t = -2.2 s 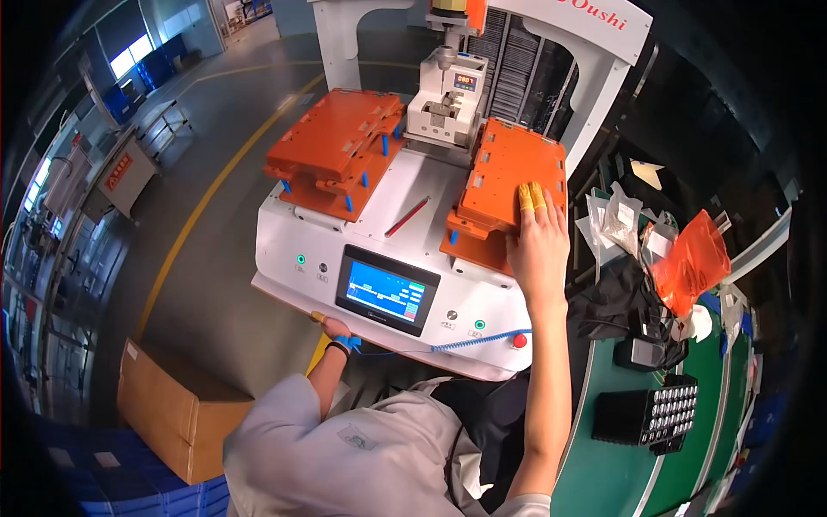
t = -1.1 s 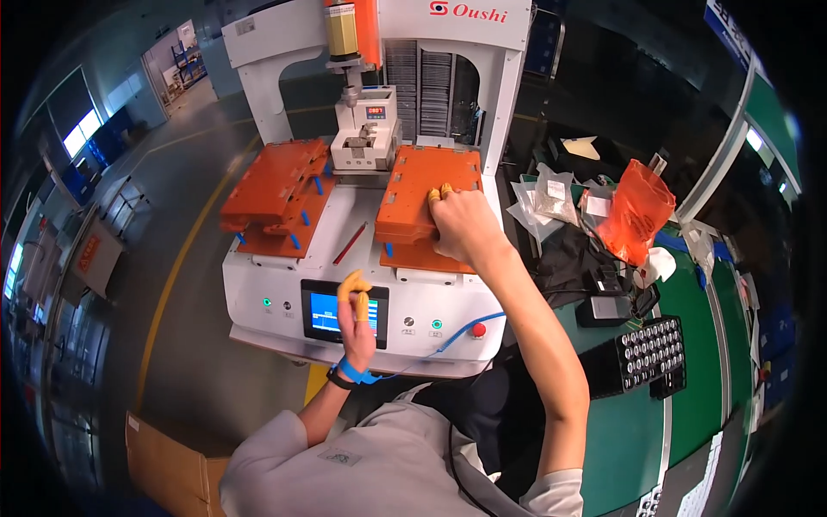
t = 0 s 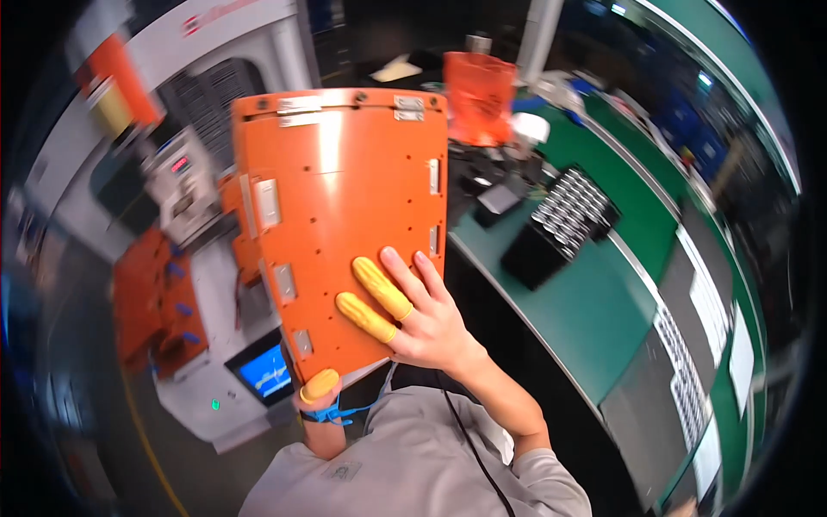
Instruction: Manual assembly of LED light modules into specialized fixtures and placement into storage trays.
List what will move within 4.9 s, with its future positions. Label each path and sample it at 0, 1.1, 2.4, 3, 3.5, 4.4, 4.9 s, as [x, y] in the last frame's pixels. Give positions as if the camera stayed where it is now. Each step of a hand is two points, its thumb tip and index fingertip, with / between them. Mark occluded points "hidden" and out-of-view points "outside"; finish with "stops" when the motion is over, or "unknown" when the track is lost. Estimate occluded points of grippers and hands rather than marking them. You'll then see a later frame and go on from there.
orange hinged fixture: [346, 226] [616, 314] [623, 306] [637, 289] [634, 291] stops
square LED module with black lens: hidden hidden hidden [640, 318] [640, 318] [651, 322] [653, 388]
square LED module with black lens: hidden hidden hidden [624, 344] [624, 344] [647, 348] [651, 381]
left hand: [311, 374]/[309, 308] [575, 335]/[574, 323] [555, 348]/[555, 321] [555, 352]/[556, 324] [554, 352]/[553, 322] stops
right hand: [379, 322]/[345, 297] [578, 366]/[599, 316] [648, 327]/[651, 309] [690, 223]/[700, 226] [645, 321]/[650, 336] [658, 329]/[653, 343] [656, 392]/[659, 402]

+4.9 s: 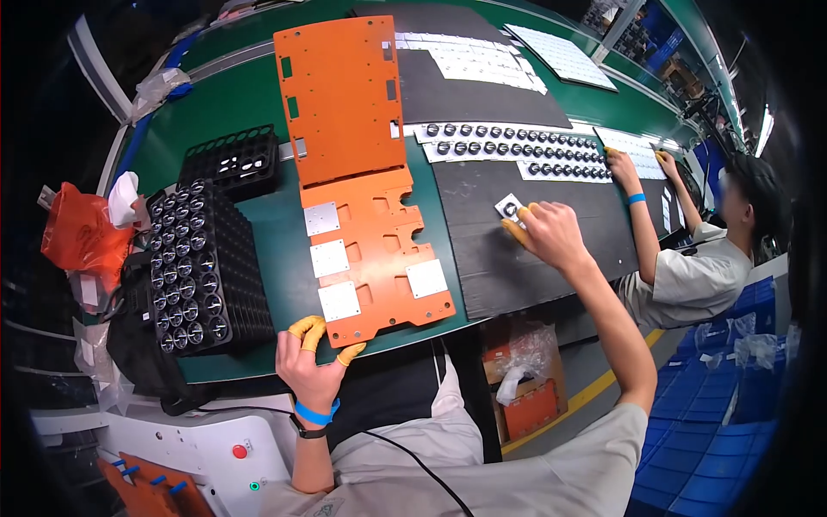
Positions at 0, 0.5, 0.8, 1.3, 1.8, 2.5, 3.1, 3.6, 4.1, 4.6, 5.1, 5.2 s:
square LED module with black lens: [509, 208] [509, 217] [509, 217] [509, 217] [509, 217] [498, 195] [504, 170] stops
square LED module with black lens: [496, 226] [530, 225] [522, 180] [512, 170] [517, 169] stops
square LED module with black lens: [426, 278] [426, 278] [426, 278] [426, 278] [426, 278] [426, 278] [426, 278] [426, 279] [485, 194] [494, 196] [486, 169] [486, 168]
right hand: [517, 212]/[532, 216] [535, 232]/[547, 231] [535, 192]/[536, 177] [520, 175]/[524, 162] [523, 173]/[529, 161] [503, 200]/[509, 184] [505, 174]/[513, 161] [429, 264]/[459, 260] [505, 205]/[505, 197] [496, 196]/[504, 185] [482, 167]/[492, 151] [460, 181]/[470, 170]

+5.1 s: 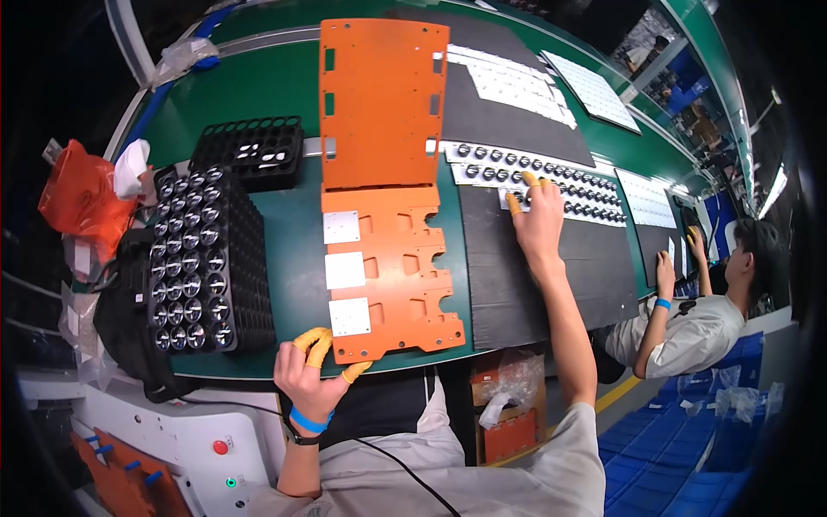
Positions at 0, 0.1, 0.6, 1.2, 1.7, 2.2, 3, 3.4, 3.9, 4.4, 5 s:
square LED module with black lens: [345, 270] [345, 270] [345, 270] [345, 268] [358, 275] [357, 275] [351, 272] [386, 266] [398, 348] [399, 358] [391, 323]
square LED module with black lens: [350, 317] [350, 317] [350, 317] [350, 317] [350, 317] [350, 317] [350, 317] [379, 325] [472, 259] [497, 201] [503, 197]
left hand: [367, 356]/[328, 338] [369, 355]/[330, 337] [329, 281]/[317, 288] [321, 275]/[318, 275] [339, 288]/[329, 291] [345, 282]/[333, 294] [338, 274]/[329, 280] [362, 266]/[367, 273] [401, 298]/[416, 290] [410, 304]/[420, 307] [394, 291]/[415, 276]
right hand: [508, 197]/[520, 182] [486, 208]/[498, 199] [445, 240]/[461, 251] [461, 236]/[476, 250] [453, 239]/[468, 252] [447, 244]/[460, 254] [427, 256]/[437, 260] [434, 257]/[440, 257] [463, 256]/[473, 235] [497, 203]/[509, 192] [427, 305]/[441, 281]

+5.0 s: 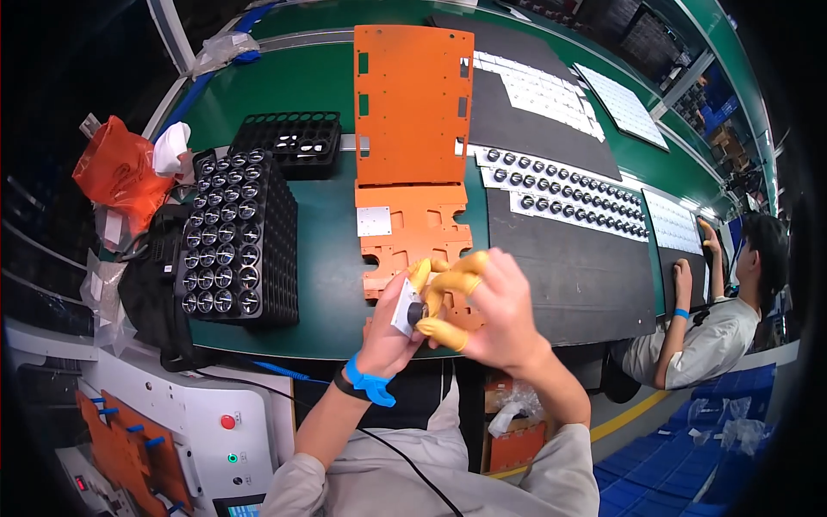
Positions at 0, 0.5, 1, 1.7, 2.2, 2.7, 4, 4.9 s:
square LED module with black lens: [373, 221] [373, 221] [374, 220] [462, 253] [636, 265] hidden [650, 242] [650, 242]
square LED module with black lens: [410, 310] [522, 202] [505, 200] stops
left hand: [415, 280]/[436, 268] [378, 248]/[364, 243] [358, 229]/[348, 229] [441, 246]/[455, 253] [450, 279]/[453, 264] [433, 290]/[437, 277] [526, 164]/[542, 171] [509, 122]/[521, 126]
right hand: [446, 295]/[460, 273] [520, 209]/[533, 197] [505, 201]/[520, 195] [464, 266]/[468, 246] [637, 264]/[644, 262] [644, 233]/[655, 230] [507, 119]/[506, 112] [506, 123]/[505, 112]

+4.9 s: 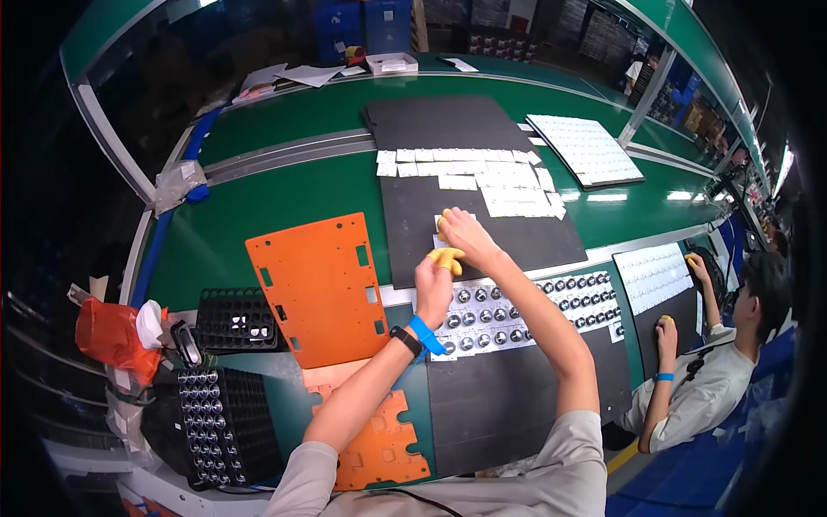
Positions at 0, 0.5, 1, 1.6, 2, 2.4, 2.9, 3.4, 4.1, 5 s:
bunch of white LED boards: [441, 233] [444, 283] [442, 277] [444, 277] [441, 277] [446, 283] [449, 284] [446, 282] stops
white LED board: [455, 243] [455, 243] [455, 243] [463, 233] [448, 233] [438, 273] hidden hidden hidden hidden
white LED board: [457, 182] [457, 182] [457, 182] [457, 182] [457, 182] [457, 182] [454, 182] [446, 218] [456, 239] [457, 240]
left hand: [443, 252]/[458, 251] [440, 257]/[463, 259] [425, 253]/[452, 250] [433, 258]/[450, 253] [416, 249]/[451, 247] [423, 253]/[453, 250] [433, 255]/[459, 261] [431, 254]/[458, 260] [430, 251]/[455, 259] [425, 250]/[453, 256]
right hand: [449, 235]/[446, 224] [455, 225]/[456, 217] [466, 231]/[468, 228] [466, 234]/[473, 226] [462, 242]/[470, 238] [444, 257]/[455, 254] [452, 186]/[465, 174] [451, 223]/[462, 204] [464, 248]/[469, 228] [458, 245]/[469, 223]

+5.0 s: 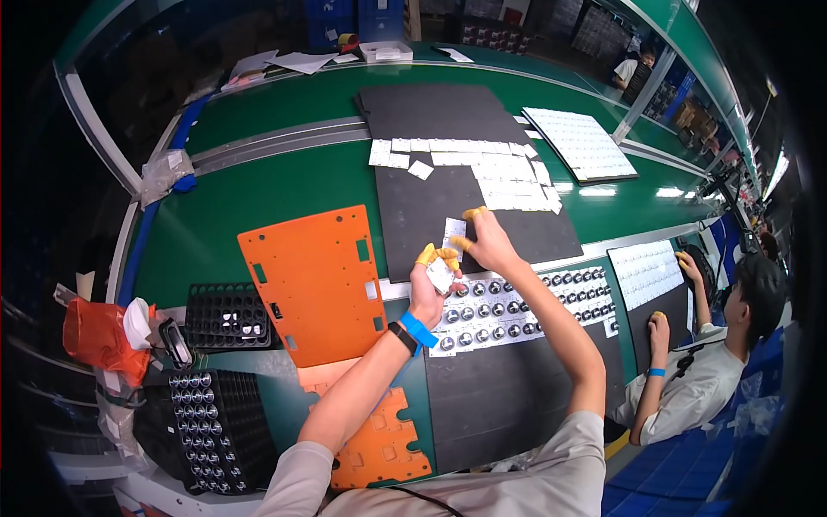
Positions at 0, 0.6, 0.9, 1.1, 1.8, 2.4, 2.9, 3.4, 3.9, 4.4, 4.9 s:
bunch of white LED boards: [441, 275] [451, 273] [456, 308] [453, 325] [381, 422] [388, 411] [329, 463] [319, 472] [288, 487] [296, 485] [306, 507]
white LED board: [455, 234] [455, 260] hidden hidden hidden hidden hidden hidden hidden hidden hidden
small black round lens: hidden hidden hidden hidden hidden hidden hidden [241, 410] [318, 476] [337, 469] [337, 486]
left hand: [425, 245]/[452, 251] [425, 244]/[464, 247] [447, 274]/[469, 279] [438, 291]/[460, 295] [365, 392]/[383, 396] [375, 378]/[409, 371] [306, 434]/[330, 433] [303, 454]/[320, 445] [284, 486]/[309, 457] [312, 488]/[314, 455] [354, 511]/[315, 484]
right hand: [456, 239]/[467, 217] [467, 235]/[472, 233] [460, 246]/[473, 244] [467, 242]/[469, 234] [477, 235]/[478, 226] [436, 391]/[439, 388] [294, 422]/[295, 410] [233, 414]/[236, 397] [321, 483]/[313, 475] [351, 475]/[337, 462] [351, 488]/[337, 473]

